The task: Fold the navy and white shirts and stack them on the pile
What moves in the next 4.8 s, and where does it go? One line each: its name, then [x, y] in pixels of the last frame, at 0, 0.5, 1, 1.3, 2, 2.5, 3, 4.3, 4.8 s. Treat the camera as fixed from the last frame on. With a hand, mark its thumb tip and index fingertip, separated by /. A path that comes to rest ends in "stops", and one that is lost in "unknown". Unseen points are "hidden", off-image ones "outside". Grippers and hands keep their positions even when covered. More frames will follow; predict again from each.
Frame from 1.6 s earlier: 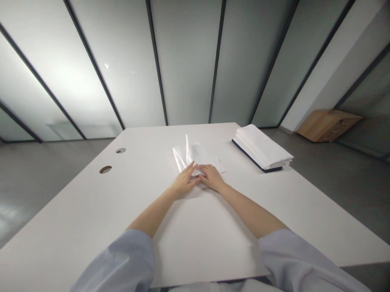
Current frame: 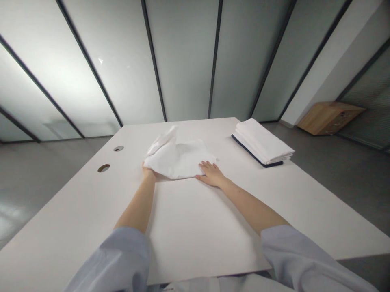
white shirt: [180, 158] [182, 159] [181, 160] [180, 160] [182, 163] [189, 163] [192, 167] [190, 168] [178, 162]
right hand: [195, 177]/[198, 166] [206, 165]/[207, 163] [217, 161]/[215, 158] [195, 179]/[190, 181] [203, 168]/[204, 161] [221, 160]/[222, 161] [205, 168]/[207, 158] [197, 176]/[195, 180] [231, 155]/[228, 159]

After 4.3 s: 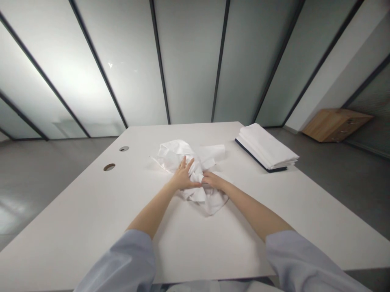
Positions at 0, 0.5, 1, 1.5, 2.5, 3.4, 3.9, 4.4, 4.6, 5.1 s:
white shirt: [194, 170] [182, 164] [114, 139] [113, 169] stops
white shirt: [268, 144] [268, 144] [268, 144] [268, 144] [266, 143] [259, 144] [200, 160] [196, 164] [196, 163] [189, 170]
left hand: [199, 186]/[192, 159] [178, 167]/[176, 159] [110, 146]/[96, 141] [145, 167]/[134, 159] [182, 176]/[181, 169] unknown
right hand: [201, 178]/[199, 183] [235, 159]/[232, 163] [230, 160]/[227, 165] [226, 162]/[225, 167] [283, 158]/[293, 151] [270, 153]/[273, 152] [200, 179]/[197, 169] [210, 170]/[206, 172] [221, 161]/[219, 166] [212, 172]/[209, 168]

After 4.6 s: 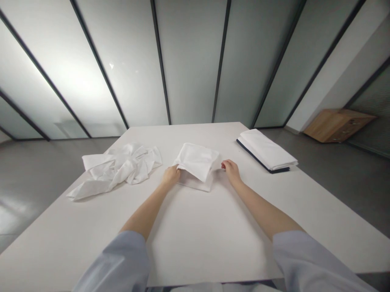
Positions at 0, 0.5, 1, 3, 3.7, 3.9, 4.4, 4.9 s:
white shirt: [198, 164] [191, 170] [195, 175] [198, 171] [201, 176] [200, 175] [138, 134] [121, 166]
left hand: [178, 169]/[182, 168] [167, 163]/[157, 154] [182, 174]/[178, 166] [187, 176]/[185, 162] [196, 178]/[199, 169] [195, 175]/[196, 171] [135, 128]/[128, 123] [142, 166]/[131, 158]
right hand: [223, 162]/[221, 167] [214, 173]/[211, 168] [219, 170]/[218, 170] [213, 166]/[215, 171] [228, 159]/[225, 166] [234, 159]/[231, 165] [237, 160]/[235, 165] [231, 161]/[230, 167]

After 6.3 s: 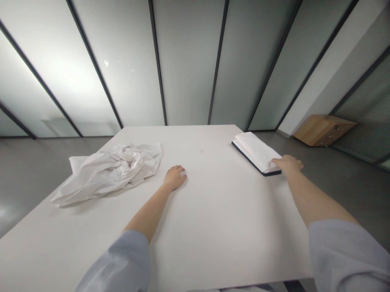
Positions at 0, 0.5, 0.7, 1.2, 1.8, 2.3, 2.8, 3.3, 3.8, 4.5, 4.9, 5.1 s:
white shirt: [258, 151] [235, 136] [200, 159] [202, 157] [203, 158] [200, 161] [191, 161] [197, 165] [200, 169] [203, 167] [206, 170] [207, 173]
left hand: [184, 176]/[184, 170] [185, 176]/[185, 170] [189, 177]/[184, 164] [192, 181]/[193, 171] [196, 182]/[196, 173] [188, 169]/[189, 169] [157, 160]/[146, 155] [186, 176]/[183, 167] [188, 179]/[190, 172] [177, 169]/[179, 164] unknown
right hand: [274, 158]/[276, 157] [236, 149]/[235, 147] [203, 172]/[199, 166] [202, 170]/[205, 161] [221, 161]/[218, 163] [200, 173]/[194, 171] [217, 168]/[220, 165] [227, 165]/[228, 164] [199, 181]/[194, 183] [216, 163]/[220, 162] [220, 158]/[224, 159] [213, 158]/[212, 160]

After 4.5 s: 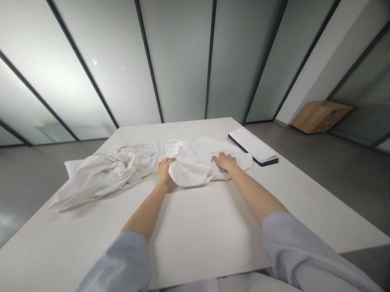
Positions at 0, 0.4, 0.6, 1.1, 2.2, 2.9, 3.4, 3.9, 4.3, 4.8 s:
white shirt: [200, 162] [203, 165] [204, 168] [198, 175] [119, 164] [112, 166] stops
white shirt: [253, 144] [253, 144] [253, 144] [253, 144] [253, 144] [253, 144] [251, 144] [199, 160] [199, 161] [191, 159]
right hand: [213, 157]/[217, 156] [216, 152]/[221, 153] [210, 153]/[209, 155] [201, 152]/[197, 164] [225, 155]/[223, 159] [236, 151]/[235, 150] [266, 153]/[268, 151] [203, 165]/[201, 164] [203, 165]/[203, 164] [212, 158]/[209, 161]

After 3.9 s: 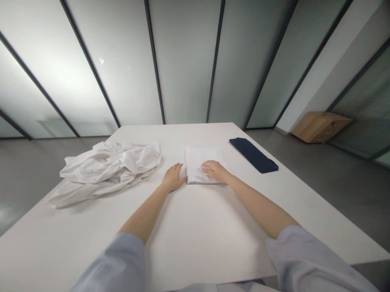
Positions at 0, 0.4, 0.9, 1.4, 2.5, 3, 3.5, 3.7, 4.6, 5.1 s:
white shirt: [203, 164] [200, 164] [191, 162] [187, 168] [204, 172] [197, 174] [206, 167] [202, 173] [200, 175] [134, 128]
left hand: [184, 177]/[183, 166] [193, 184]/[191, 176] [184, 171]/[184, 172] [169, 162]/[166, 154] [189, 181]/[193, 170] [179, 176]/[182, 173] [179, 170]/[177, 163] [188, 176]/[186, 161] [192, 177]/[192, 168] [126, 127]/[114, 116]
right hand: [204, 168]/[201, 167] [203, 168]/[204, 167] [213, 161]/[210, 165] [202, 174]/[200, 168] [190, 186]/[188, 190] [206, 169]/[203, 167] [220, 160]/[221, 159] [207, 164]/[203, 166] [235, 156]/[229, 162] [229, 158]/[226, 163]

